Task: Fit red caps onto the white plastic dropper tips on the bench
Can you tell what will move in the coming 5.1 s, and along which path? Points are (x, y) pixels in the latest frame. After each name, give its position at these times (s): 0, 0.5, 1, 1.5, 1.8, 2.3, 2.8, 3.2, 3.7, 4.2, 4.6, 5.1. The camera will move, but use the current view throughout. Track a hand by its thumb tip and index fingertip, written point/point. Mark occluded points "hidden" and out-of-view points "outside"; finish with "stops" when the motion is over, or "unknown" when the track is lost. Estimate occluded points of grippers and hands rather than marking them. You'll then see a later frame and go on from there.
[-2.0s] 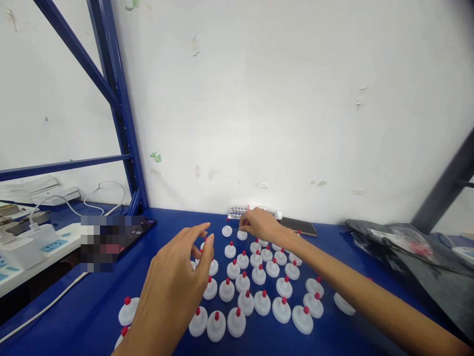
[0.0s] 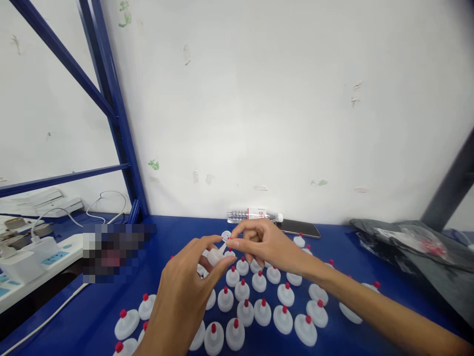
white plastic dropper tip: (215, 256) (231, 255) (213, 245) (188, 249) (194, 249) (211, 243) (217, 242) (225, 240) (247, 243) stops
white plastic dropper tip: (226, 235) (226, 235) (226, 235) (226, 235) (226, 235) (226, 235) (226, 235) (226, 235) (226, 235) (226, 235) (226, 236) (205, 242)
small red cap: (230, 238) hidden hidden hidden hidden (217, 231) (221, 232) (226, 232) hidden hidden hidden hidden
left hand: (230, 253)/(224, 243) (236, 255)/(234, 236) (217, 239)/(217, 239) (208, 242)/(207, 234) (208, 246)/(207, 230) (214, 245)/(209, 230) (218, 243)/(212, 229) (226, 243)/(213, 221) (217, 241)/(216, 228) (217, 242)/(220, 235) (214, 243)/(219, 236) (216, 243)/(212, 222)
right hand: (229, 246)/(229, 248) (230, 254)/(233, 258) (229, 255)/(228, 255) (231, 258)/(227, 262) (222, 248)/(223, 249) (218, 230)/(214, 234) (222, 231)/(218, 235) (228, 228)/(219, 234) (242, 237)/(241, 243) (242, 234)/(241, 239) (224, 235)/(227, 231) (203, 235)/(207, 236)

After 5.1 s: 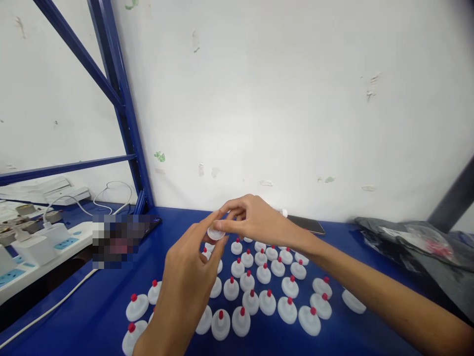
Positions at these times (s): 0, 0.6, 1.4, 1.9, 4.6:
white plastic dropper tip: (216, 232) (211, 231) (215, 236) (243, 242) hidden
left hand: (225, 234)/(220, 214) (218, 233)/(208, 218) (221, 237)/(214, 224) (244, 246)/(236, 237) unknown
right hand: (213, 226)/(216, 227) (226, 227)/(227, 220) (234, 235)/(235, 236) (247, 225)/(243, 222) (307, 256)/(300, 259)

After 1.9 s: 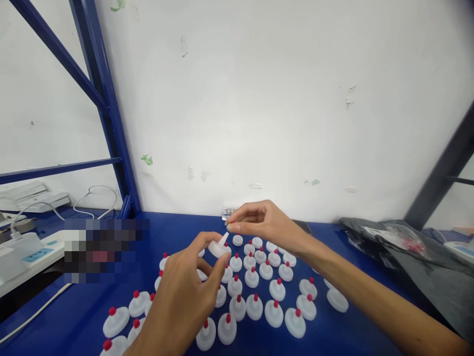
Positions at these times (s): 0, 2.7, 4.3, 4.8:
right hand: (231, 230)/(227, 227) (293, 258)/(287, 262) (292, 248)/(290, 249) (293, 249)/(290, 244)

